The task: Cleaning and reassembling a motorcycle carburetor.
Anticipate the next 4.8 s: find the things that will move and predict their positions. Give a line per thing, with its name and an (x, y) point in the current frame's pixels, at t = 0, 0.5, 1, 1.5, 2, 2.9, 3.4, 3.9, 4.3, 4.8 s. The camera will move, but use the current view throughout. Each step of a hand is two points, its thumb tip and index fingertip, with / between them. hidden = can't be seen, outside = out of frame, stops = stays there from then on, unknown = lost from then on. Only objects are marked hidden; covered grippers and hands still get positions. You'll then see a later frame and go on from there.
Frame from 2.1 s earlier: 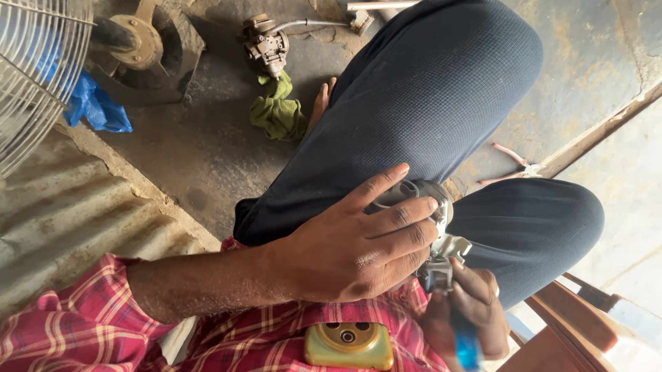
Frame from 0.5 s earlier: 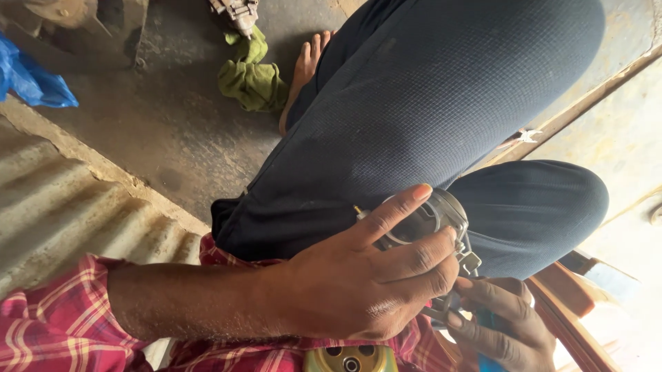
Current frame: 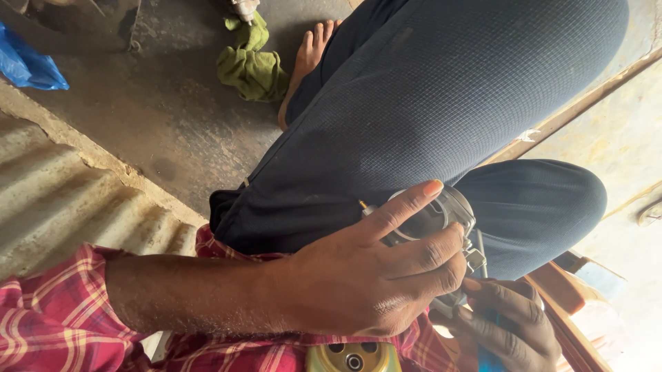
silver carburetor body: (437, 225) (441, 224) (446, 225) (443, 221) (447, 220) (473, 232) stops
blue-handled screwdriver: (488, 331) (471, 344) (476, 342) (474, 337) (467, 337) (476, 347) (484, 346) (490, 344) (470, 344) (461, 314)
small metal throttle pulley: (451, 303) (444, 302) (437, 300) (436, 289) (436, 285) (446, 293) (452, 292) (457, 289) (450, 292) (446, 287)
left hand: (440, 300)/(424, 277) (439, 296)/(422, 281) (453, 289)/(444, 267) (452, 286)/(433, 265) (450, 282)/(427, 268) (455, 281)/(464, 261) (446, 305)/(449, 280) (456, 288)/(465, 271) (454, 288)/(448, 273) (457, 290)/(454, 275)
right hand: (444, 326)/(461, 309) (438, 326)/(459, 298) (440, 322)/(456, 296) (438, 316)/(452, 289) (440, 309)/(454, 283) (427, 306)/(469, 290) (430, 301)/(475, 291) (431, 300)/(479, 288) (422, 300)/(475, 272) (413, 291)/(468, 269)

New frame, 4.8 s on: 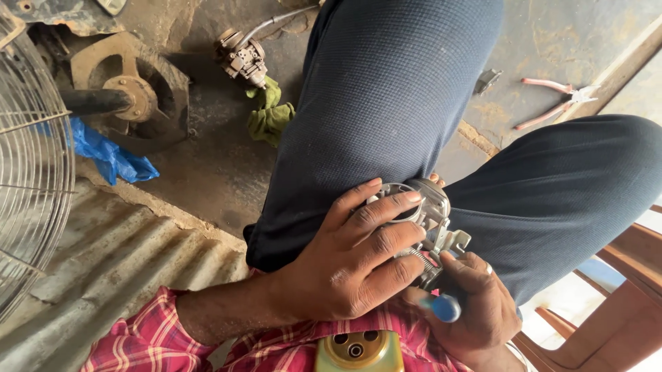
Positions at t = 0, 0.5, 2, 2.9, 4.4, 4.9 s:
silver carburetor body: (420, 222) (425, 224) (418, 227) (389, 236) (380, 230) (355, 224)
blue-handled screwdriver: (451, 302) (458, 304) (451, 304) (448, 286) (428, 310) (420, 308)
small metal throttle pulley: (432, 277) (429, 283) (428, 283) (424, 272) (388, 291) (376, 293)
left hand: (417, 278)/(413, 264) (419, 278)/(418, 264) (424, 313)/(412, 264) (413, 287)/(385, 211) (376, 306)/(356, 261) (355, 309)/(338, 249)
right hand: (399, 285)/(453, 255) (429, 286)/(444, 253) (395, 301)/(439, 276) (402, 300)/(427, 259) (387, 279)/(401, 259) (389, 273)/(397, 262)

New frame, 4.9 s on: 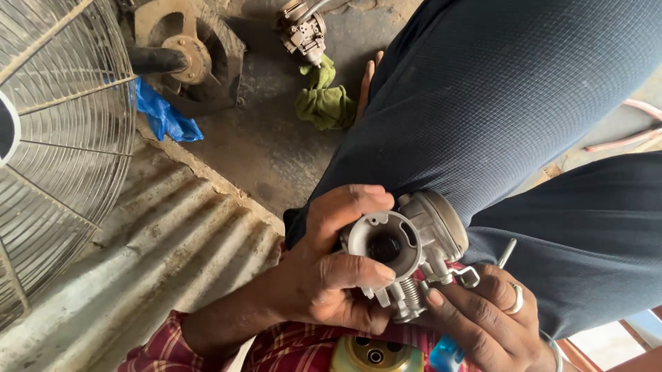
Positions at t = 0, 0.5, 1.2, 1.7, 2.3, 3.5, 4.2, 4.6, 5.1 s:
silver carburetor body: (409, 246) (413, 242) (390, 263) (380, 254) (400, 256) (399, 245) (398, 242) (401, 239) (406, 235)
blue-handled screwdriver: (457, 339) (455, 330) (478, 307) (483, 336) (486, 338) (495, 303) (522, 336) (464, 350) (483, 353)
small metal throttle pulley: (412, 313) (415, 306) (396, 328) (368, 334) (404, 329) (413, 312) (413, 314) (424, 303) (434, 297)
left hand: (394, 332)/(389, 271) (401, 310)/(389, 235) (377, 361)/(343, 260) (351, 335)/(335, 214) (378, 357)/(354, 225) (383, 341)/(353, 219) (396, 338)/(355, 218) (409, 309)/(357, 226) (413, 305)/(366, 226)
right hand: (427, 294)/(440, 287) (423, 288)/(438, 284) (447, 325)/(450, 306) (439, 341)/(433, 307) (431, 327)/(442, 305) (435, 309)/(437, 293) (449, 309)/(453, 272) (451, 332)/(436, 281) (469, 329)/(449, 281)

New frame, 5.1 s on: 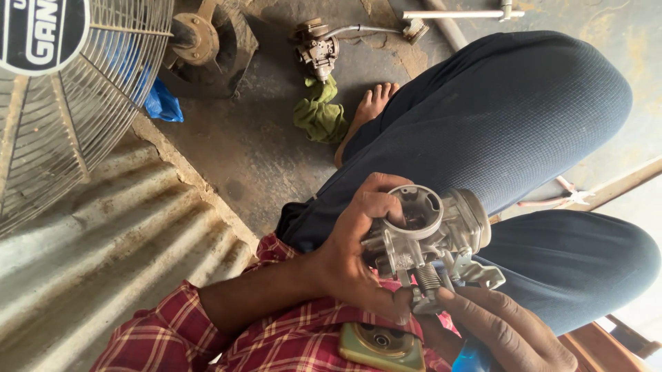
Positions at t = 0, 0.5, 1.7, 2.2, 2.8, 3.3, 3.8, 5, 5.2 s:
blue-handled screwdriver: (471, 356) (466, 360) (459, 358) (467, 361) (477, 365) (492, 349) (502, 340) (514, 350) (510, 355)
small metal throttle pulley: (429, 303) (430, 305) (432, 301) (483, 344) (447, 311) (457, 309) (466, 302) (467, 309) (467, 307)
left hand: (418, 304)/(399, 219) (421, 304)/(397, 211) (417, 298)/(397, 216) (414, 294)/(398, 217) (420, 294)/(397, 211) (423, 311)/(402, 221) (435, 314)/(411, 221) (439, 318)/(416, 224) (439, 318)/(414, 227)
right hand: (457, 335)/(447, 289) (440, 343)/(441, 297) (447, 334)/(441, 286) (517, 310)/(509, 279) (436, 332)/(464, 294) (440, 336)/(468, 292) (448, 325)/(471, 284) (452, 336)/(471, 291) (459, 328)/(477, 288)

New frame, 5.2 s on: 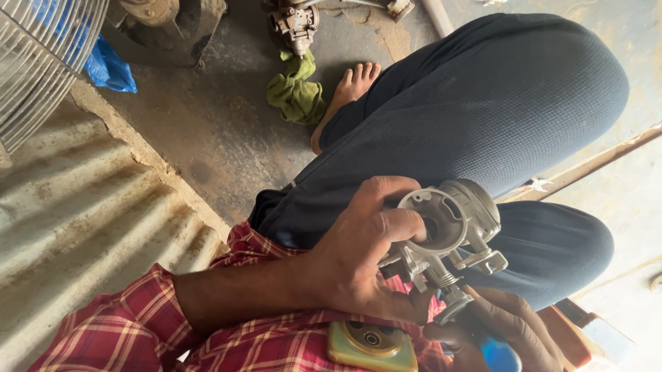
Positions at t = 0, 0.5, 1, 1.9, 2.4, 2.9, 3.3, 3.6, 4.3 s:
blue-handled screwdriver: (496, 352) (497, 353) (482, 346) (475, 353) (523, 347) (501, 340) (490, 350) (488, 350) (503, 329)
small metal throttle pulley: (454, 305) (450, 306) (450, 313) (450, 305) (480, 309) (460, 297) (458, 310) (453, 304) (462, 300)
left hand: (435, 321)/(418, 228) (432, 308)/(419, 225) (432, 311)/(416, 225) (433, 311)/(417, 227) (428, 296)/(412, 218) (430, 301)/(412, 207) (430, 310)/(408, 218) (429, 314)/(410, 224) (438, 312)/(419, 223)
right hand: (445, 326)/(466, 286) (480, 300)/(446, 293) (478, 334)/(467, 289) (447, 326)/(472, 299) (443, 326)/(450, 285) (453, 322)/(467, 285) (441, 325)/(443, 289) (432, 319)/(459, 289) (455, 309)/(459, 288)

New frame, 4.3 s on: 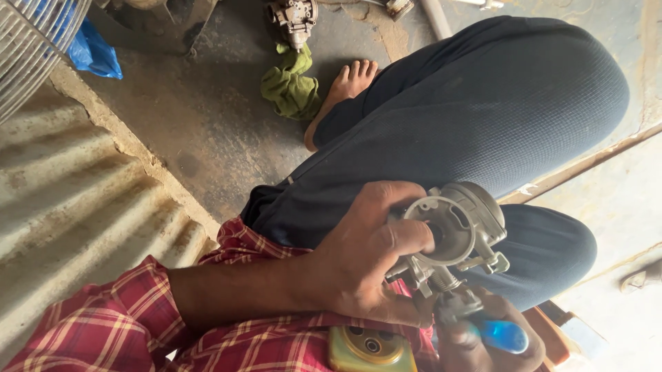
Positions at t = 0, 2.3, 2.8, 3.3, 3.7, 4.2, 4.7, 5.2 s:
silver carburetor body: (447, 234) (467, 262) (454, 259) (455, 265) (457, 255) (453, 255) (610, 286) (561, 241)
blue-handled screwdriver: (499, 335) (477, 355) (464, 350) (456, 345) (459, 332) (470, 334) outside (583, 300)
small metal throttle pulley: (458, 305) (454, 315) (449, 321) (441, 322) (446, 313) (454, 312) (625, 312) (547, 266)
left hand: (440, 319)/(425, 230) (430, 321)/(443, 288) (432, 340)/(424, 270) (421, 330)/(432, 284) (423, 329)/(445, 271) (426, 341)/(433, 274) (624, 280)/(587, 228) (564, 233)/(565, 205)
right hand: (452, 315)/(455, 293) outside/(481, 322) (427, 320)/(483, 304) (442, 350)/(462, 304) (436, 305)/(460, 288) (434, 296)/(484, 289) outside (548, 288)/(608, 274)

